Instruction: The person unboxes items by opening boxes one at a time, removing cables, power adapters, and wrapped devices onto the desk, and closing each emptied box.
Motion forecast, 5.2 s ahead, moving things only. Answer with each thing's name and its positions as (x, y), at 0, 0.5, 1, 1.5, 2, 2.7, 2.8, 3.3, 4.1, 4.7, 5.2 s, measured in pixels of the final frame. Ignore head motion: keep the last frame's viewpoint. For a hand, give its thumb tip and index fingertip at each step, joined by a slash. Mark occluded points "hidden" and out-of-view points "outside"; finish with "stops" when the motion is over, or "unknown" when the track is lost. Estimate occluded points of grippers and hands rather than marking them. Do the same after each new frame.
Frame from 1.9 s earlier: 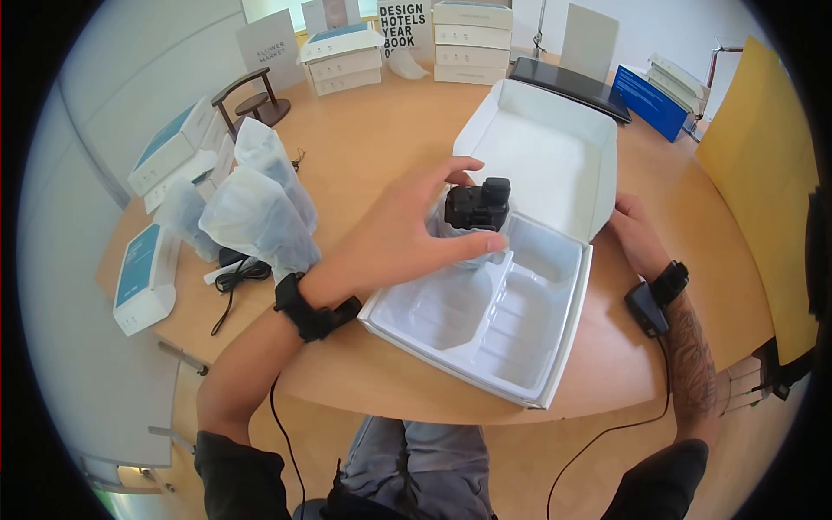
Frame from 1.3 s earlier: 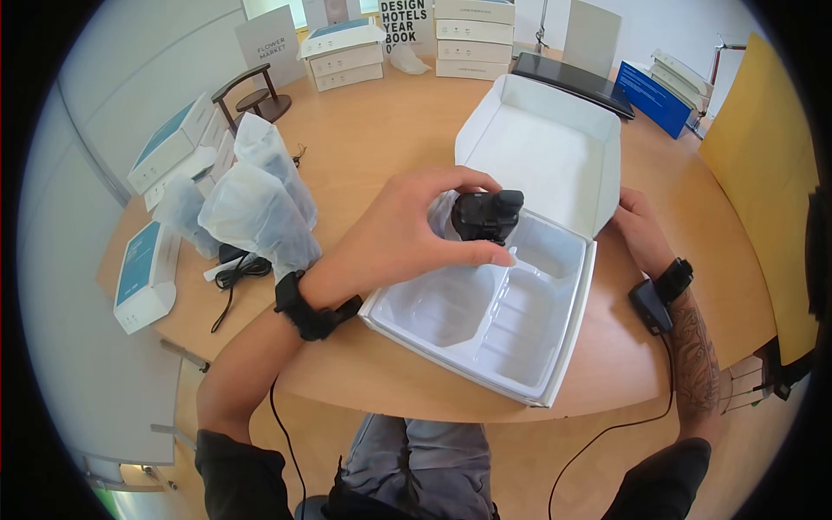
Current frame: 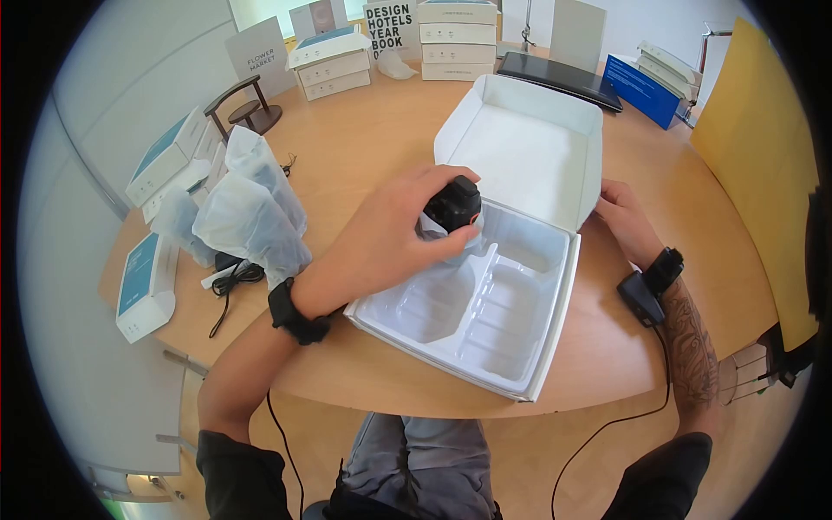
small black camera in a translucent sleeve: (452, 217) (451, 217) (449, 217) (434, 207) (419, 203) (409, 196) (408, 196) (455, 221) hidden hidden hidden
left hand: (466, 234)/(472, 183) (467, 245)/(474, 188) (459, 235)/(465, 193) (433, 223)/(450, 183) (418, 213)/(433, 174) (412, 200)/(424, 167) (412, 200)/(421, 167) (478, 244)/(475, 195) (491, 237)/(477, 207) (490, 231)/(470, 189) (485, 232)/(469, 191)

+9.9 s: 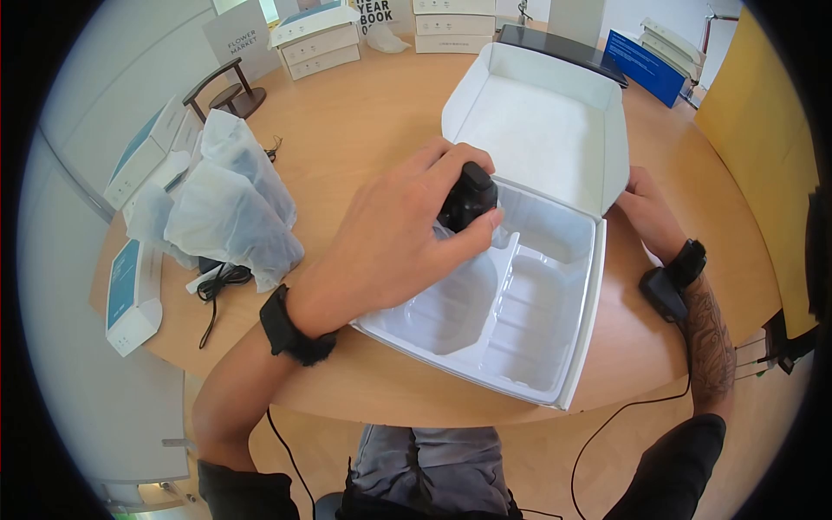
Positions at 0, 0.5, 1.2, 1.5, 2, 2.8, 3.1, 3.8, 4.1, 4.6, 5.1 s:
small black camera in a translucent sleeve: (469, 205) (468, 205) (479, 208) (481, 200) (481, 199) (356, 130) (322, 189) (293, 189) stops
white cardboard box with teal lid and plastic tray: (494, 281) (494, 281) (494, 281) (494, 281) (494, 281) (494, 281) (494, 281) (494, 281) (512, 259) (511, 222) (516, 240)
right hand: (599, 184)/(584, 185) (599, 184)/(584, 186) (598, 184)/(585, 187) (599, 184)/(585, 188) (599, 186)/(585, 184) (599, 173)/(580, 175) (597, 176)/(578, 176) (619, 217)/(578, 182) (629, 182)/(578, 148) (610, 214)/(579, 151) (613, 219)/(572, 178)

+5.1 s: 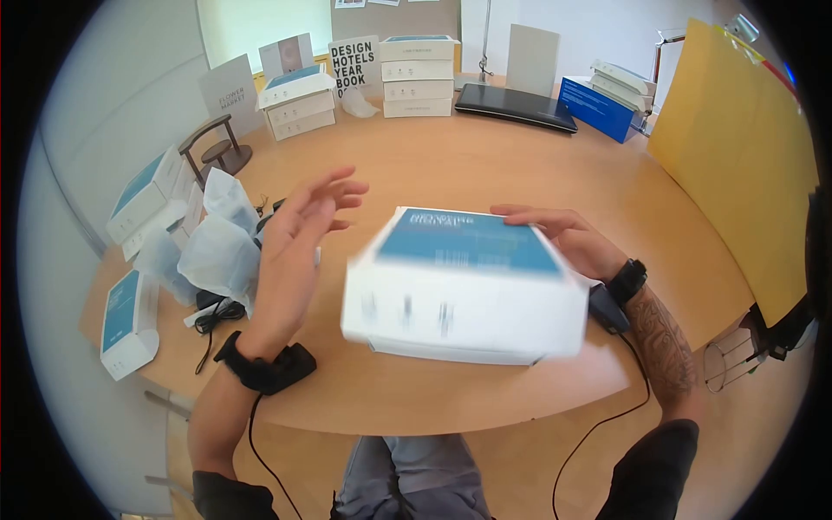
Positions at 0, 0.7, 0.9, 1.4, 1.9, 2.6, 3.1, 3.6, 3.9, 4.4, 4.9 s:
white cardboard box with teal lid and plastic tray: (465, 279) (469, 303) (466, 299) (473, 263) (103, 251) (110, 314) (120, 300) stops
left hand: (337, 207)/(355, 175) (442, 389)/(479, 320) (456, 395)/(486, 347) (449, 354)/(462, 297) (94, 367)/(71, 344) (103, 355)/(75, 331) (100, 340)/(86, 327) (274, 452)/(245, 425) (398, 493)/(375, 448) (387, 483)/(371, 447) (388, 478)/(373, 445)
right hand: (546, 252)/(508, 223) (546, 270)/(504, 216) (577, 240)/(519, 198) (572, 200)/(529, 187) (560, 185)/(520, 196) (556, 193)/(525, 203) (558, 194)/(529, 202) (557, 201)/(528, 206) (553, 207)/(525, 211) (536, 216)/(523, 221) (534, 223)/(523, 228)

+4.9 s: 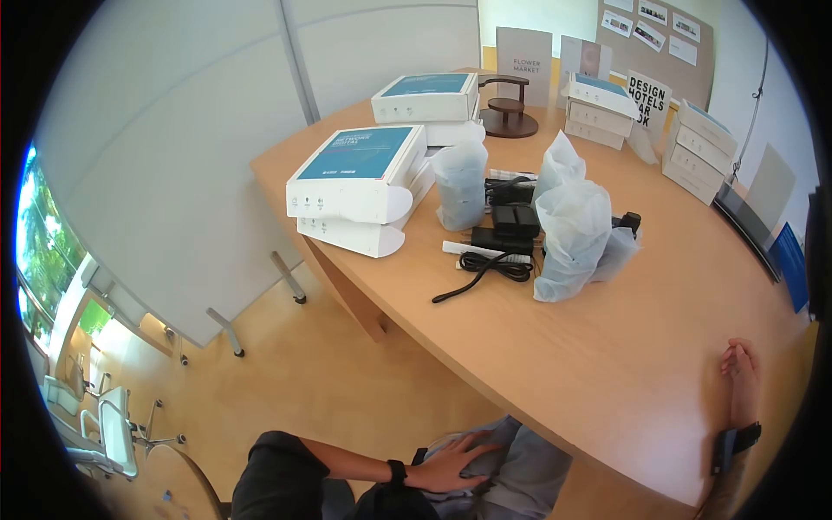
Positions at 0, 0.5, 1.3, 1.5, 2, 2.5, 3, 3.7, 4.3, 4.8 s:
left hand: (485, 477)/(499, 443) (486, 476)/(499, 442) (488, 478)/(501, 444) (482, 471)/(488, 436) (489, 436)/(495, 416) (485, 488)/(487, 477) (483, 490)/(499, 477) (498, 472)/(515, 452) outside outside
right hand: (739, 346)/(730, 344) (738, 347)/(730, 346) (715, 405)/(711, 390) outside/(436, 519) (291, 470)/(279, 463) (330, 453)/(322, 449) (337, 453)/(330, 450) (477, 483)/(479, 460) (517, 514)/(537, 494) (516, 505)/(537, 481)

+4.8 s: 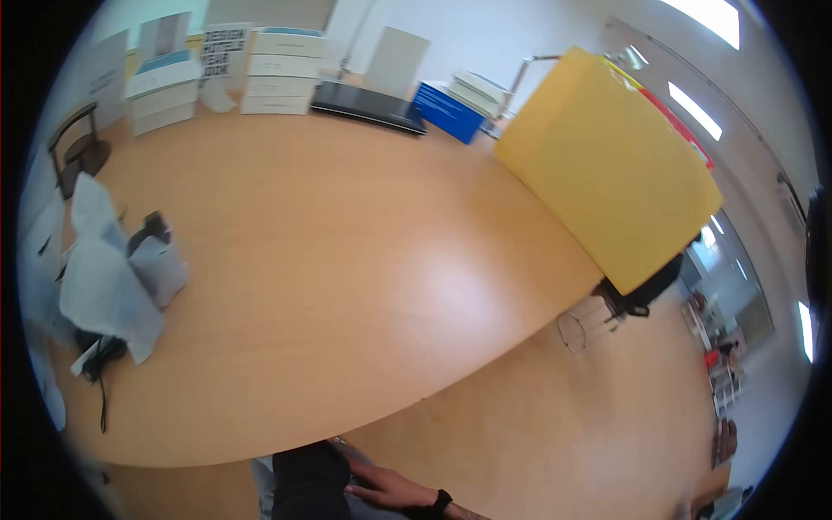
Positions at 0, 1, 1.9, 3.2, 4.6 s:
left hand: (404, 460)/(406, 454) (346, 445)/(347, 436) (425, 422)/(424, 417) (291, 513)/(271, 490) (194, 501)/(173, 495)
right hand: (349, 486)/(337, 455) (347, 494)/(331, 477) (353, 491)/(336, 465) (279, 451)/(260, 424) outside

